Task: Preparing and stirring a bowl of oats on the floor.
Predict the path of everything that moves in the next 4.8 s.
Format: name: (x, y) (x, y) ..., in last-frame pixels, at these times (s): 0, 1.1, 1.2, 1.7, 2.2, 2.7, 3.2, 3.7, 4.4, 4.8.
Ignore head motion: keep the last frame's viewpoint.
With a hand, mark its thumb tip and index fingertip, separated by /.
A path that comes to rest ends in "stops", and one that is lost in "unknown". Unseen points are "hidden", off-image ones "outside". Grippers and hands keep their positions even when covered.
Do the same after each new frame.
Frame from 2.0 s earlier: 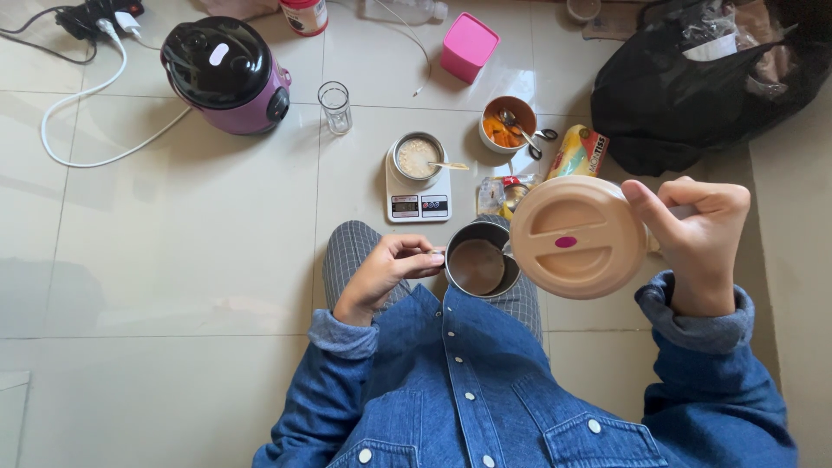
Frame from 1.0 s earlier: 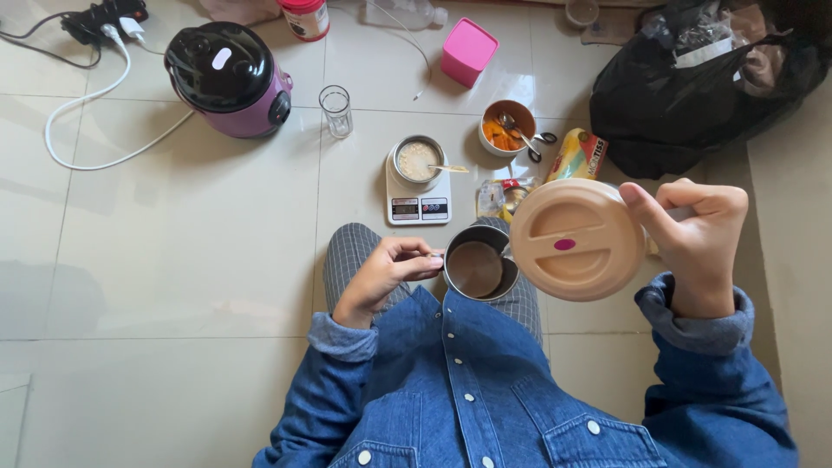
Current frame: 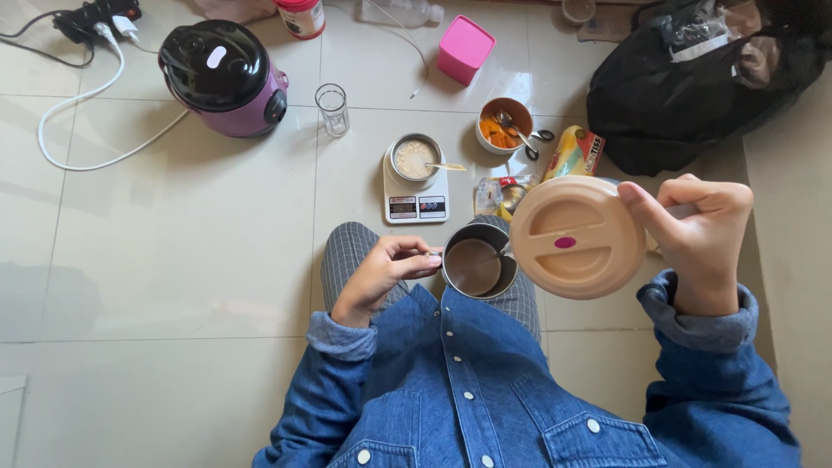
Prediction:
right hand: (625, 189)/(650, 223) (627, 189)/(652, 220) (625, 190)/(652, 222) (619, 193)/(647, 222) (614, 195)/(642, 221) (610, 198)/(638, 218) (610, 197)/(637, 221) (609, 198)/(637, 222) (613, 197)/(646, 226) (615, 196)/(649, 225)

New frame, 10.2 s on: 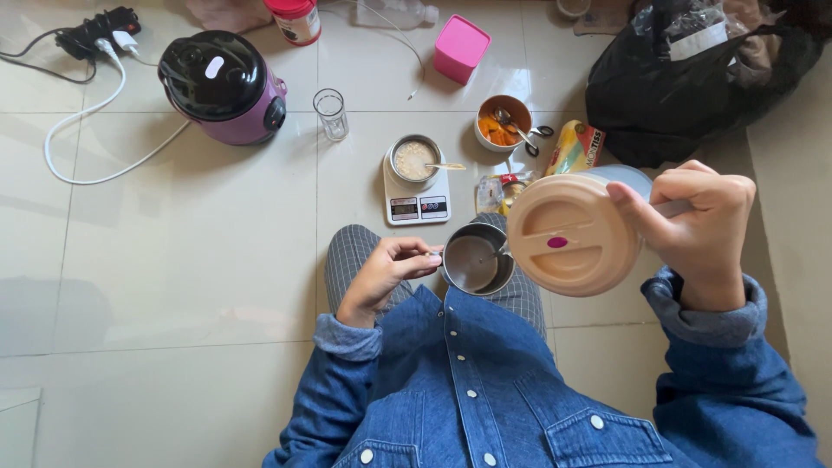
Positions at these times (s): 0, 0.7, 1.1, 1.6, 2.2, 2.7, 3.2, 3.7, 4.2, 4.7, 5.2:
plastic pitcher with beige lid: (576, 231) (570, 230) (574, 229) (578, 228) (575, 227) (570, 223) (593, 207) (587, 145) (493, 40) (438, 56) (433, 66)
steel mug: (477, 259) (476, 259) (477, 258) (477, 258) (477, 259) (476, 257) (464, 241) (421, 210) (411, 171) (387, 137) (383, 142)
left hand: (432, 260)/(432, 259) (431, 260)/(433, 259) (431, 259)/(433, 260) (433, 260)/(435, 259) (432, 260)/(433, 259) (432, 258)/(434, 257) (419, 249)/(421, 245) (382, 221)/(386, 220) (376, 179)/(376, 180) (356, 144)/(356, 145) (352, 149)/(352, 151)
right hand: (613, 189)/(651, 219) (608, 192)/(646, 219) (612, 190)/(648, 213) (613, 190)/(648, 214) (611, 191)/(646, 214) (612, 190)/(636, 219) (639, 200)/(627, 218) (633, 178)/(620, 189) (540, 98)/(530, 111) (473, 107)/(469, 117) (468, 111)/(463, 121)

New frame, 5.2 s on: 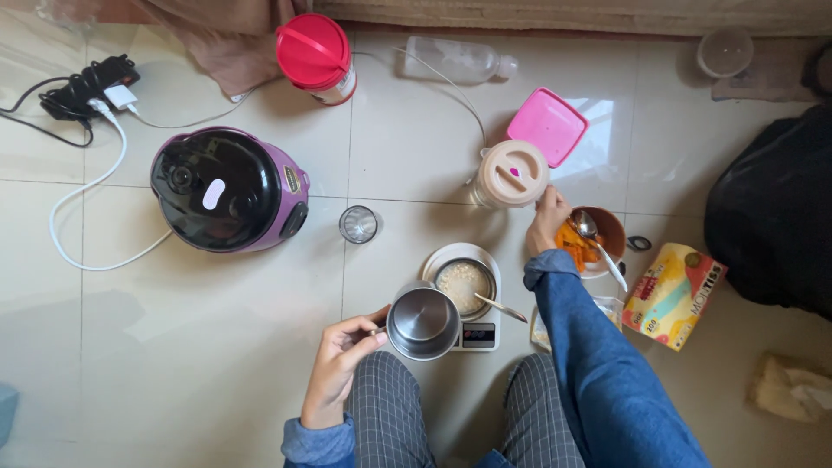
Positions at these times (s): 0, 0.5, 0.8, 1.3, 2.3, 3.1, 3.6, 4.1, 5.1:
steel mug: (422, 322) (437, 318) (455, 345) (476, 372) (476, 356) (519, 465) outside outside outside
steel lid with black knob: (595, 336) (595, 336) (595, 336) (595, 336) (590, 311) (699, 452) outside outside outside
left hand: (381, 336)/(380, 342) (394, 341)/(391, 346) (405, 367)/(405, 369) (421, 392)/(423, 393) (424, 379)/(425, 379) outside outside outside outside
right hand: (552, 184)/(541, 198) (577, 186)/(568, 185) (661, 276)/(634, 272) (598, 358)/(600, 350) (601, 309)/(592, 299) (729, 433)/(703, 405) outside outside outside/(563, 423)

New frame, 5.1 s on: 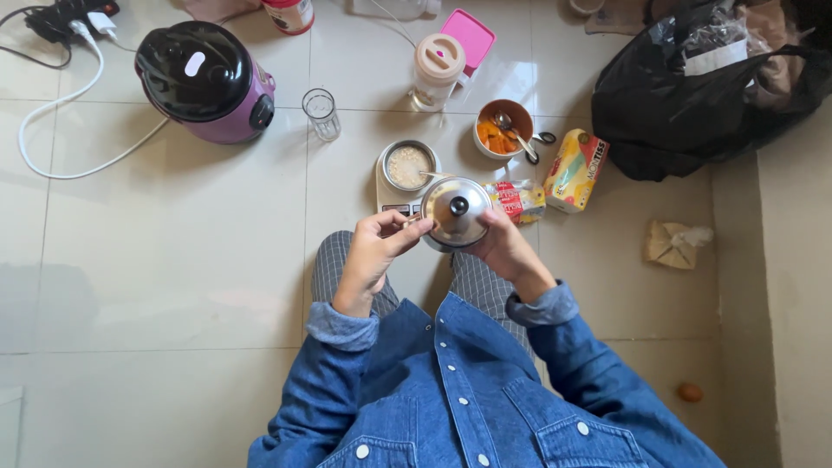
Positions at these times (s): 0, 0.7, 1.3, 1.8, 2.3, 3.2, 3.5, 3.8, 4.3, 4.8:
steel mug: (454, 220) (459, 224) (453, 219) (447, 224) (441, 215) (424, 108) (385, 100) (374, 110) (371, 114) (375, 125)
steel lid with black knob: (456, 211) (461, 217) (455, 214) (449, 219) (448, 211) (426, 95) (387, 90) (374, 101) (371, 106) (376, 117)
left hand: (422, 225)/(417, 231) (432, 230)/(421, 236) (424, 229)/(413, 237) (419, 231)/(411, 235) (421, 224)/(413, 227) (369, 203)/(372, 205) (364, 198)/(366, 199) (362, 190)/(363, 194) (359, 184)/(361, 188) (355, 187)/(356, 190)
right hand: (485, 211)/(463, 191) (481, 212)/(463, 197) (511, 206)/(491, 185) (448, 262)/(462, 180) (446, 250)/(441, 180) (424, 135)/(420, 82) (388, 126)/(381, 77) (376, 131)/(369, 89) (370, 134)/(365, 94) (378, 145)/(371, 102)

